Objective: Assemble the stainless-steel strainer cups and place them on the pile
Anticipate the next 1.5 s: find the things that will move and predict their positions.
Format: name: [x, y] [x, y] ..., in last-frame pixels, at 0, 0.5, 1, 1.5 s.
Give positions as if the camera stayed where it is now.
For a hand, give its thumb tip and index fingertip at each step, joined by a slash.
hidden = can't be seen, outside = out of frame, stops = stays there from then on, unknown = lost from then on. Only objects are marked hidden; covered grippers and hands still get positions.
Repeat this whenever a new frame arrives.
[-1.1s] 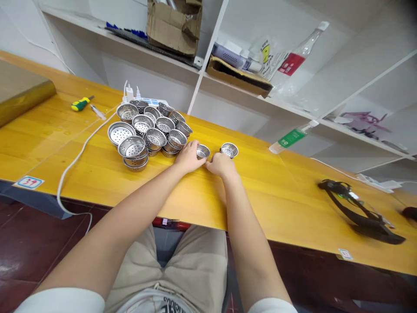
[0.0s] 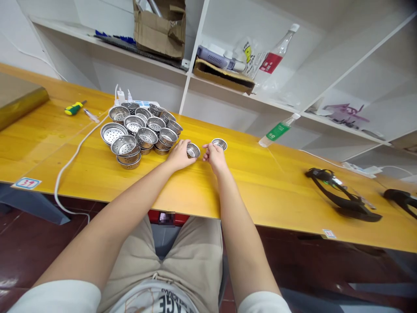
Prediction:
left hand: [195, 158]/[192, 143] [195, 158]/[193, 147] [198, 156]/[202, 153] [197, 154]/[200, 153]

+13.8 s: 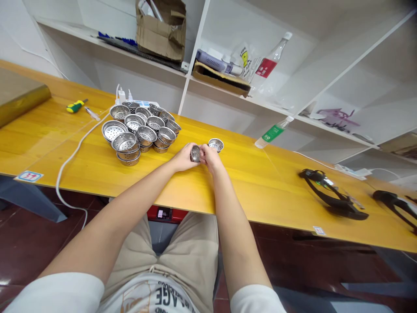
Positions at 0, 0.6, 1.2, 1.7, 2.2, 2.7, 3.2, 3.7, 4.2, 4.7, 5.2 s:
stainless-steel strainer cup: [195, 154] [196, 154] [195, 154] [194, 151] [195, 150] [194, 147] [195, 147] [194, 146] [194, 146] stops
left hand: [200, 163]/[199, 149] [201, 164]/[200, 149] [201, 164]/[200, 149] [201, 162]/[198, 147] [201, 161]/[198, 144] [199, 156]/[196, 139] [195, 154]/[197, 139] [197, 153]/[196, 139] [195, 152]/[196, 138] [191, 149]/[193, 136] [191, 149]/[193, 136]
right hand: [199, 146]/[205, 152] [197, 146]/[205, 152] [195, 147]/[201, 154] [195, 143]/[197, 149] [198, 144]/[200, 144] [196, 145]/[203, 146] [197, 148]/[204, 149] [197, 145]/[204, 148] [200, 144]/[199, 143] [194, 148]/[192, 144] [192, 149]/[190, 150]

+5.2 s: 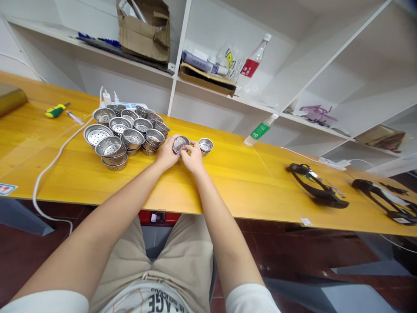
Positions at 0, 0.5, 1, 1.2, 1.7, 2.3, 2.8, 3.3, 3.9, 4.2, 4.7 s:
right hand: [181, 151]/[179, 152] [178, 153]/[179, 151] [176, 150]/[181, 142] [176, 150]/[182, 140] [175, 149]/[183, 138] [175, 148]/[184, 138] [176, 148]/[181, 138] [177, 146]/[184, 141] [179, 145]/[186, 141] [179, 145]/[186, 141] [179, 149]/[185, 144]

